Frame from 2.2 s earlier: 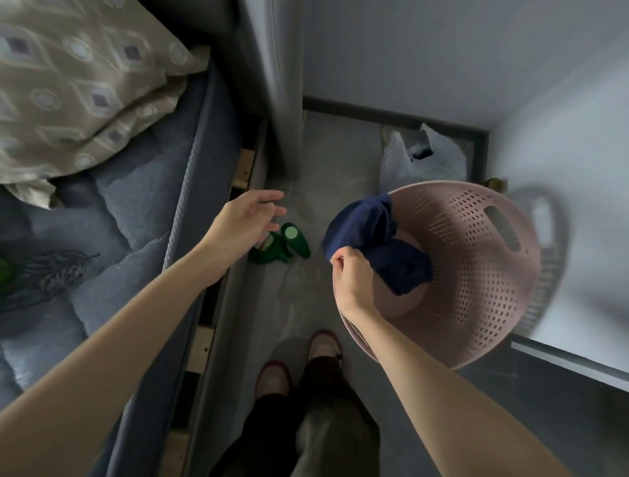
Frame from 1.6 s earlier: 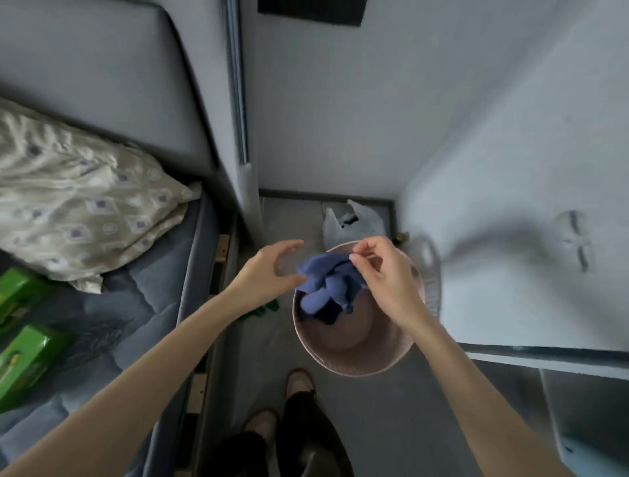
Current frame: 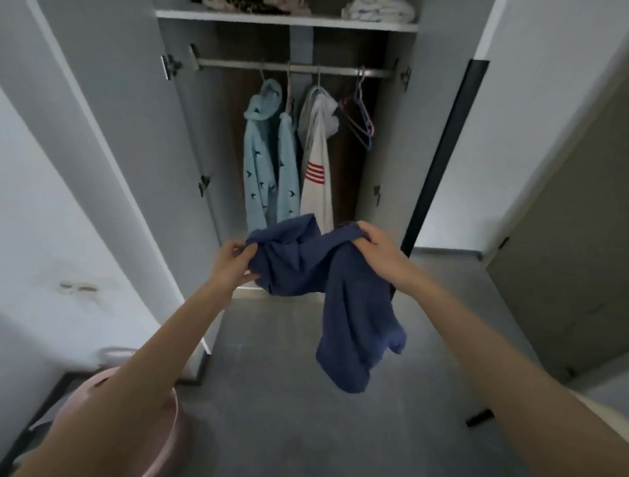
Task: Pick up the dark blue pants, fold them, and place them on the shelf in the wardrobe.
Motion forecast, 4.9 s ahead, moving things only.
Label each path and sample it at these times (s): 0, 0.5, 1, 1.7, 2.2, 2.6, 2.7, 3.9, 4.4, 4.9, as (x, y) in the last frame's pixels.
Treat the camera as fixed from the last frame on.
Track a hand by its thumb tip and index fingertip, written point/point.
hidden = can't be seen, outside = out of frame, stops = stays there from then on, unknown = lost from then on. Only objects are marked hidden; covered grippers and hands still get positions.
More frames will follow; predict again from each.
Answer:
dark blue pants: (334, 280) (383, 313) (459, 357) outside outside outside outside (607, 448) outside outside
left hand: (254, 244)/(252, 249) (367, 225)/(364, 231) (451, 225)/(444, 237) outside/(618, 442) outside outside outside outside outside outside
right hand: (351, 232)/(338, 234) (447, 294)/(439, 304) (553, 333)/(530, 344) outside outside outside outside outside outside outside

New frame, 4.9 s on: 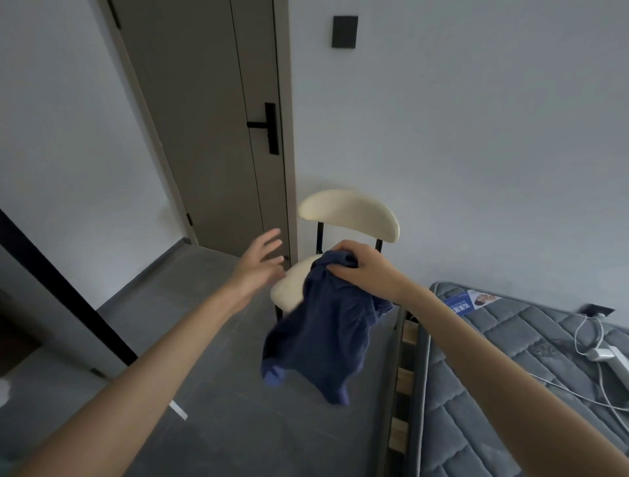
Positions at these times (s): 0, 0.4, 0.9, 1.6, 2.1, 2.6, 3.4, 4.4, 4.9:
dark blue pants: (329, 325) (356, 339) (363, 324) (361, 317) (351, 373) (397, 405) outside outside outside
left hand: (285, 268)/(281, 229) (344, 288)/(349, 262) (350, 263)/(352, 264) (346, 252)/(348, 253) (331, 314)/(334, 316) (381, 337)/(382, 335) (586, 428)/(585, 398) (447, 444)/(448, 436) (467, 468)/(464, 440)
right hand: (329, 265)/(326, 260) (336, 267)/(341, 250) (374, 279)/(379, 275) (377, 240)/(374, 249) (343, 311)/(350, 311) (410, 350)/(409, 350) outside (476, 445)/(473, 454) (521, 464)/(531, 469)

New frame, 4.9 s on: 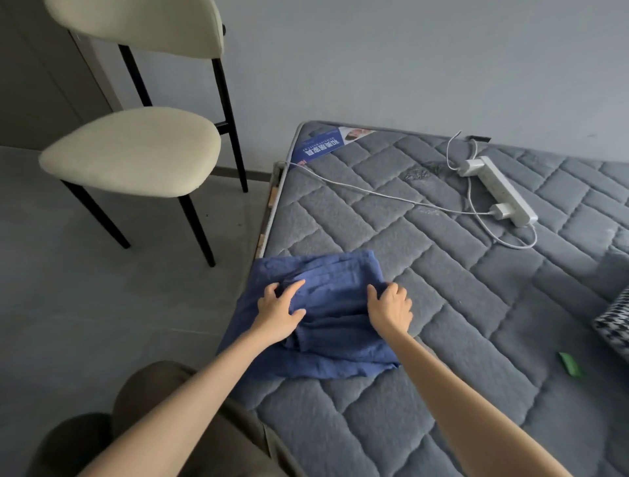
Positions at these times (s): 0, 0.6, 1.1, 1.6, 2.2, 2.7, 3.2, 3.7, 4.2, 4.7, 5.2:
dark blue pants: (319, 317) (329, 316) (382, 315) (363, 319) (324, 319) (333, 312) (329, 318) (328, 329) (327, 325) (350, 326) (345, 322)
left hand: (302, 306)/(302, 277) (324, 312)/(323, 278) (413, 326)/(415, 295) (354, 301)/(355, 286) (307, 295)/(311, 301) (316, 269)/(313, 257) (325, 332)/(306, 317) (316, 337)/(304, 328) (324, 301)/(315, 306) (352, 298)/(349, 300) (342, 331)/(335, 330)
right hand: (371, 286)/(384, 290) (397, 273)/(399, 288) (518, 284)/(513, 298) (433, 278)/(421, 260) (358, 291)/(349, 286) (364, 347)/(387, 350) (389, 373)/(381, 362) (387, 380)/(386, 380) (365, 314)/(380, 309) (426, 327)/(422, 299) (384, 309)/(380, 288)

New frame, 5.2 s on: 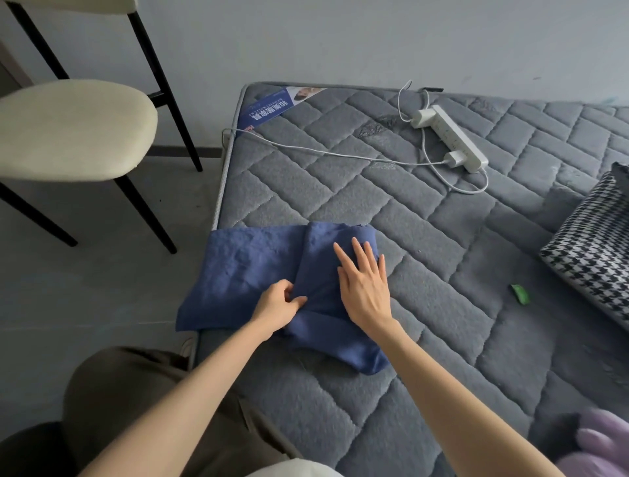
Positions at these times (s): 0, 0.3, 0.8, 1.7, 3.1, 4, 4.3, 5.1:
dark blue pants: (307, 285) (309, 287) (304, 283) (308, 289) (295, 296) (297, 292) (296, 294) outside
left hand: (305, 294)/(298, 294) (309, 281)/(293, 293) (292, 239)/(288, 243) (300, 278)/(296, 253) (264, 255)/(257, 254) (274, 259)/(245, 270) (274, 261)/(267, 272) outside
right hand: (344, 266)/(339, 246) (344, 268)/(342, 246) (337, 262)/(337, 242) (343, 266)/(354, 270) (319, 263)/(313, 260) (323, 270)/(344, 270) (312, 264)/(318, 275) outside

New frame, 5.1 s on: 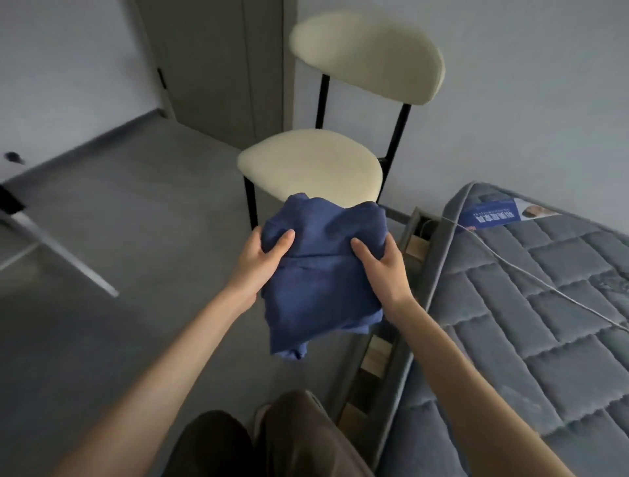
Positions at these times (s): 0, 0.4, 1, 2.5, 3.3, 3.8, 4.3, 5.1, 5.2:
dark blue pants: (322, 270) (187, 199) hidden hidden hidden hidden hidden hidden hidden
left hand: (293, 229)/(285, 228) (92, 108)/(91, 122) unknown
right hand: (353, 238)/(357, 229) (192, 118)/(205, 113) unknown

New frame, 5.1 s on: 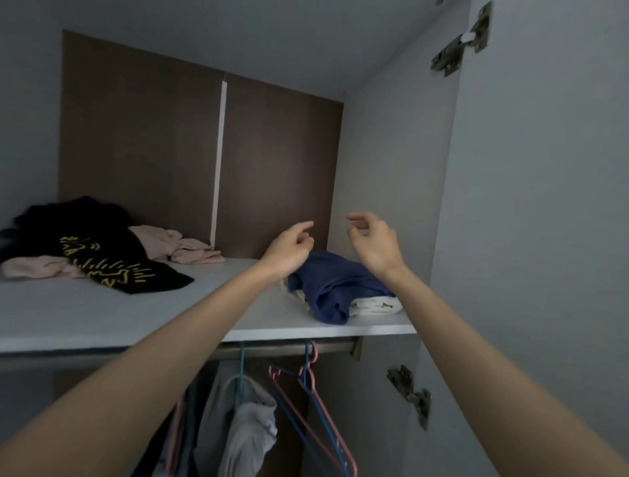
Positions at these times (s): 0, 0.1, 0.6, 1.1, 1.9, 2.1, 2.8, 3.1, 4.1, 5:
grey wardrobe door with long black handle: (541, 236) (541, 236) (541, 236) (541, 236) (541, 236) (541, 236) (541, 236) (541, 236) outside outside
left hand: (311, 237)/(312, 221) (303, 240)/(304, 221) (220, 308)/(230, 268) unknown
right hand: (351, 223)/(348, 213) (350, 228)/(346, 216) (309, 302)/(304, 270) outside unknown

